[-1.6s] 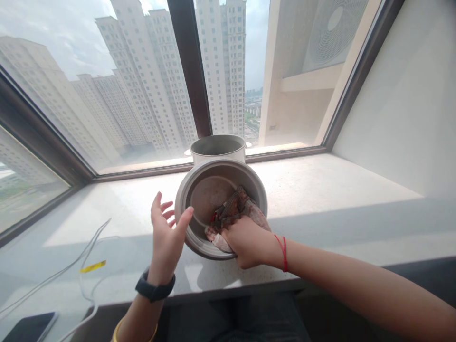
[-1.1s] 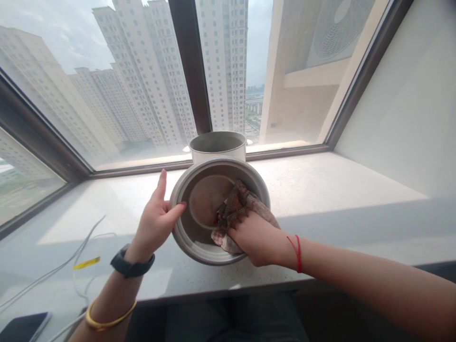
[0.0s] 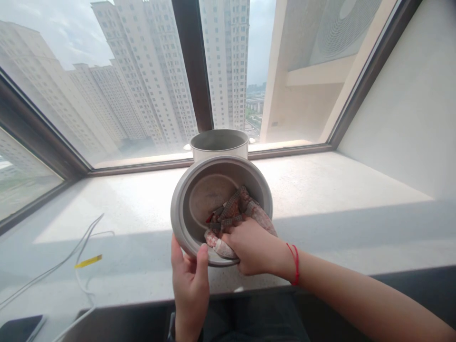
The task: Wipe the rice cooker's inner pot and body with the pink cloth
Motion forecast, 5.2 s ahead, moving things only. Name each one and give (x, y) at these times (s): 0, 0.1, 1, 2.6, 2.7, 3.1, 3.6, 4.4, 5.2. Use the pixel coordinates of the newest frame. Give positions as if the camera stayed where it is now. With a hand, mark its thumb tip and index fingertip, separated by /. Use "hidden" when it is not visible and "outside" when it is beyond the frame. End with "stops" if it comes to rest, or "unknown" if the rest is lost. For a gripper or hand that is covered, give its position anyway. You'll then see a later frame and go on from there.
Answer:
metal inner pot: (222, 209) (220, 210) (221, 209) (235, 216) (234, 217) (225, 213) (226, 208) (228, 210) (226, 205)
pink checked cloth: (235, 217) (233, 218) (239, 211) hidden hidden (231, 197) (218, 204) (242, 217) (269, 199)
left hand: (200, 236)/(177, 220) (197, 239)/(173, 222) (187, 200)/(172, 180) (196, 207)/(193, 187) (196, 209)/(193, 190) (188, 214)/(179, 197) (191, 213)/(181, 198) (188, 216)/(179, 205) (206, 216)/(191, 201)

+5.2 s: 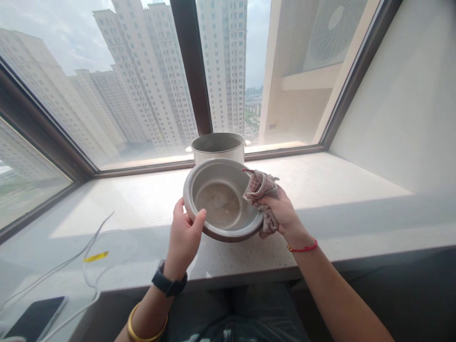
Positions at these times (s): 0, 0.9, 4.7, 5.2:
metal inner pot: (224, 199) (223, 194) hidden (173, 189)
pink checked cloth: (262, 195) (259, 182) (216, 169) (238, 201)
left hand: (207, 208)/(193, 196) (228, 218)/(227, 223) unknown
right hand: (257, 198)/(263, 182) (255, 198)/(253, 177) (212, 196)/(211, 179) (226, 217)/(221, 209)

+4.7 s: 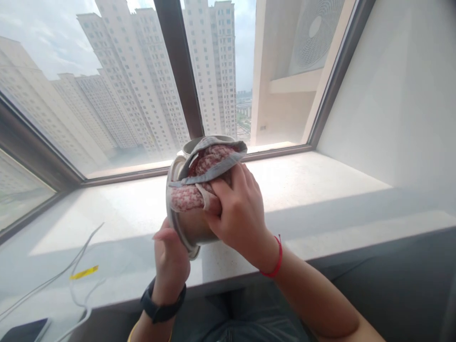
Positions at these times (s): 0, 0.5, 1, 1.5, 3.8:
metal inner pot: hidden (165, 194) (204, 193) (279, 176) (282, 157)
white rice cooker body: (199, 142) (199, 142) (199, 142) (199, 142) (212, 190)
pink checked cloth: (204, 173) (230, 203) (242, 230) (242, 230) (266, 207)
right hand: (204, 199)/(202, 183) (219, 220)/(214, 212) (244, 196)/(248, 194) (306, 172)/(305, 168) (279, 175)/(284, 169)

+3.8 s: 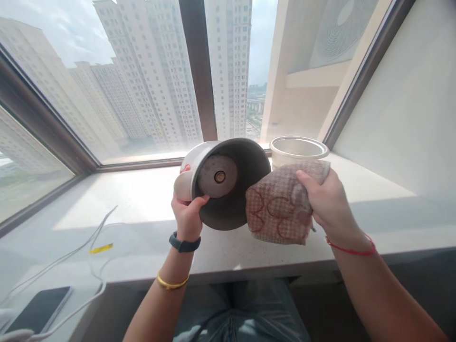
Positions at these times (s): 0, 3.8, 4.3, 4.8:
pink checked cloth: (281, 203) (258, 174) (231, 217) (251, 186)
right hand: (295, 173)/(300, 166) (233, 190)/(233, 185) (213, 189)/(213, 207) (250, 219)/(226, 202)

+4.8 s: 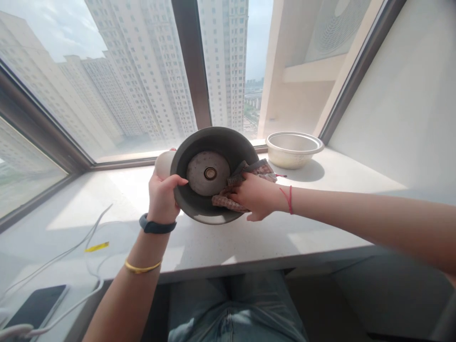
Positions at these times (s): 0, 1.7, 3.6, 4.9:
white rice cooker body: (212, 175) (219, 169) (223, 173) (220, 161)
pink checked cloth: (246, 182) (244, 187) (262, 174) (233, 176)
left hand: (186, 179)/(176, 151) (196, 186)/(163, 166) (204, 193)/(181, 175) (196, 174)/(196, 171)
right hand: (246, 214)/(221, 198) (235, 204)/(214, 198) (256, 190)/(261, 197) (246, 183)/(240, 184)

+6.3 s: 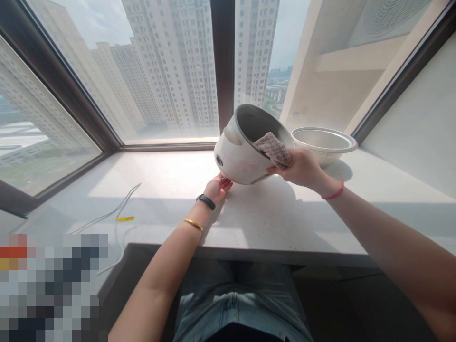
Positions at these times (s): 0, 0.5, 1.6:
pink checked cloth: (273, 149) (278, 146) (248, 168)
left hand: (224, 175)/(226, 174) (223, 168)/(226, 169) (227, 155)/(221, 152)
right hand: (269, 171)/(274, 166) (271, 169)/(280, 164) (256, 176)/(258, 176)

